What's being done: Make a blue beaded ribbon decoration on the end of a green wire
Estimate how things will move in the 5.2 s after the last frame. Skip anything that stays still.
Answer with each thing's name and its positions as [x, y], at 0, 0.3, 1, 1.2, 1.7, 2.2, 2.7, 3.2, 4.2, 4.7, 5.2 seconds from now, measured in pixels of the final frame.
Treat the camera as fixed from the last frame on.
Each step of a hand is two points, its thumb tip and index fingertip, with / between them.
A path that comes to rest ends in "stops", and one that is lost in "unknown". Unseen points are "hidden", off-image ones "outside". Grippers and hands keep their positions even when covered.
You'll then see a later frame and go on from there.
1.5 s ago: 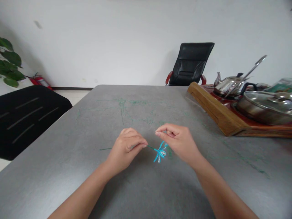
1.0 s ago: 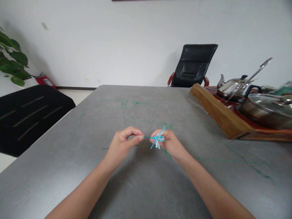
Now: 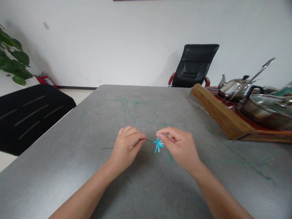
blue beaded ribbon flower on green wire: [158, 144] [162, 152] [153, 130] [154, 133] [163, 153] [158, 140] [152, 131] [161, 148] [152, 129] [155, 133] [165, 156]
thin green thread: [170, 156] [171, 153] [176, 152] [175, 153] [172, 156] [171, 157] [170, 158] [169, 159] [174, 150] [173, 154] [173, 158]
left hand: [145, 139]/[147, 142] [149, 144]/[151, 148] [139, 132]/[140, 134] [140, 134]/[141, 136] [150, 144]/[152, 148] [144, 138]/[144, 140] [139, 133]/[140, 134] [148, 143]/[152, 145] [138, 131]/[139, 134] [141, 135]/[143, 137] [150, 146]/[152, 150]
right hand: [159, 135]/[157, 139] [160, 133]/[160, 137] [143, 150]/[142, 157] [145, 150]/[141, 157] [161, 133]/[159, 137] [147, 140]/[152, 144] [144, 151]/[145, 158] [160, 134]/[158, 139] [142, 148]/[145, 153] [153, 143]/[150, 149] [159, 133]/[160, 136]

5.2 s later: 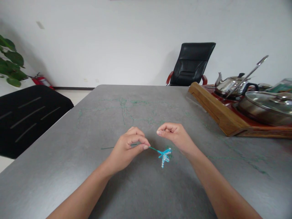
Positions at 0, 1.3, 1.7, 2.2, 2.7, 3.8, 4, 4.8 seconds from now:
blue beaded ribbon flower on green wire: [163, 155] [156, 145] [161, 154] [150, 127] [152, 132] [149, 127] [150, 127] [163, 148]
thin green thread: [172, 156] [167, 161] [171, 155] hidden hidden hidden hidden [171, 153]
left hand: [148, 145]/[150, 148] [144, 138]/[146, 140] [147, 143]/[148, 146] [138, 130]/[138, 132] [139, 134]/[141, 136] [139, 130]/[138, 132] [138, 131]/[138, 132] [148, 142]/[151, 146]
right hand: [157, 132]/[158, 135] [155, 136]/[152, 140] [157, 133]/[157, 136] [143, 144]/[144, 149] [147, 146]/[143, 152] [142, 144]/[145, 147] [142, 147]/[142, 154] [158, 132]/[157, 136]

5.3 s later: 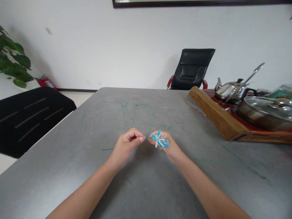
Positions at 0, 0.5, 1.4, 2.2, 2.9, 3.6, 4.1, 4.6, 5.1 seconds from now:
blue beaded ribbon flower on green wire: [158, 139] [151, 129] [165, 153] [151, 130] [167, 161] [160, 142] [162, 144] [162, 149] [155, 137]
thin green thread: [163, 152] [172, 152] [173, 155] [172, 153] [170, 152] hidden hidden hidden hidden
left hand: [144, 137]/[143, 141] [138, 132]/[138, 134] [149, 145]/[150, 148] [138, 133]/[139, 135] [151, 148]/[152, 153] [144, 143]/[143, 146] [147, 142]/[145, 147] [149, 148]/[146, 151] [142, 139]/[141, 142]
right hand: [149, 140]/[152, 143] [141, 147]/[144, 153] [157, 135]/[158, 138] [142, 148]/[144, 154] [157, 136]/[157, 141] [154, 135]/[154, 138] [157, 133]/[157, 136] [153, 134]/[153, 138] [146, 141]/[148, 144]

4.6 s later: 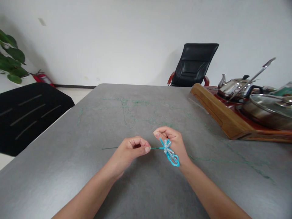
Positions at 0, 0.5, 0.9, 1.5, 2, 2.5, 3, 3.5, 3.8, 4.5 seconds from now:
blue beaded ribbon flower on green wire: [166, 149] [157, 137] [150, 131] [163, 153] [160, 144] [150, 130] [158, 152] [161, 150] [150, 131] [154, 136]
thin green thread: hidden hidden hidden [173, 157] [176, 155] [178, 153] [176, 157] [174, 161] hidden hidden
left hand: [151, 148]/[148, 152] [144, 138]/[142, 141] [136, 135]/[137, 137] [146, 146]/[149, 149] [143, 140]/[142, 144] [135, 134]/[136, 136] [142, 143]/[146, 145] [144, 143]/[144, 147] [137, 134]/[136, 136] [138, 137]/[140, 139]
right hand: [155, 133]/[155, 137] [148, 140]/[150, 144] [143, 151]/[142, 158] [159, 135]/[157, 139] [146, 143]/[151, 146] [141, 150]/[143, 157] [154, 141]/[151, 146] [151, 139]/[153, 142] [142, 148]/[145, 152] [153, 145]/[150, 151]

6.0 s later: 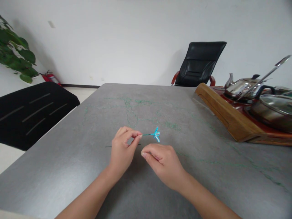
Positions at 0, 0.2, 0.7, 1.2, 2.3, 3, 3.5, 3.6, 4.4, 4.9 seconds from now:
blue beaded ribbon flower on green wire: [155, 134] [160, 139] [169, 159] [157, 136] [167, 158] [155, 133] [156, 135] [158, 136] [159, 142] [155, 134]
left hand: [139, 135]/[141, 137] [144, 140]/[147, 141] [151, 147]/[153, 152] [142, 135]/[142, 138] [151, 147]/[152, 151] [140, 134]/[139, 135] [141, 136]/[143, 138] [142, 138]/[145, 140] [144, 138]/[143, 141] [140, 135]/[141, 137]
right hand: [145, 153]/[143, 160] [151, 148]/[149, 154] [160, 135]/[160, 139] [146, 144]/[150, 148] [159, 136]/[159, 140] [142, 146]/[146, 151] [148, 150]/[143, 156] [153, 146]/[148, 151] [151, 142]/[157, 146] [144, 152]/[141, 158]

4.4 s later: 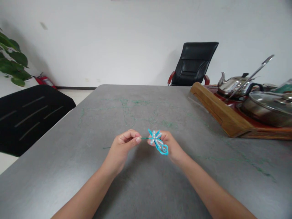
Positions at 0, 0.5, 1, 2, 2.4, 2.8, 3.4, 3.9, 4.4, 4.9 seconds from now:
blue beaded ribbon flower on green wire: [156, 141] [152, 133] [157, 145] [151, 133] [153, 135] [160, 149] [160, 144] [153, 134] [156, 134] [165, 156]
thin green thread: hidden hidden hidden [171, 149] [169, 154] [168, 160] hidden hidden hidden [168, 148]
left hand: [141, 138]/[140, 141] [137, 135]/[138, 137] [144, 142]/[148, 145] [137, 134]/[137, 135] [138, 137]/[140, 138] [144, 143]/[149, 146] [143, 139]/[142, 143] [137, 134]/[138, 136] [139, 138]/[142, 139] [147, 146]/[148, 149]
right hand: [147, 142]/[154, 145] [141, 151]/[139, 158] [157, 136]/[153, 141] [140, 148]/[143, 153] [142, 150]/[140, 158] [155, 136]/[154, 142] [146, 141]/[152, 144] [137, 150]/[141, 155] [151, 141]/[147, 147] [156, 135]/[157, 140]

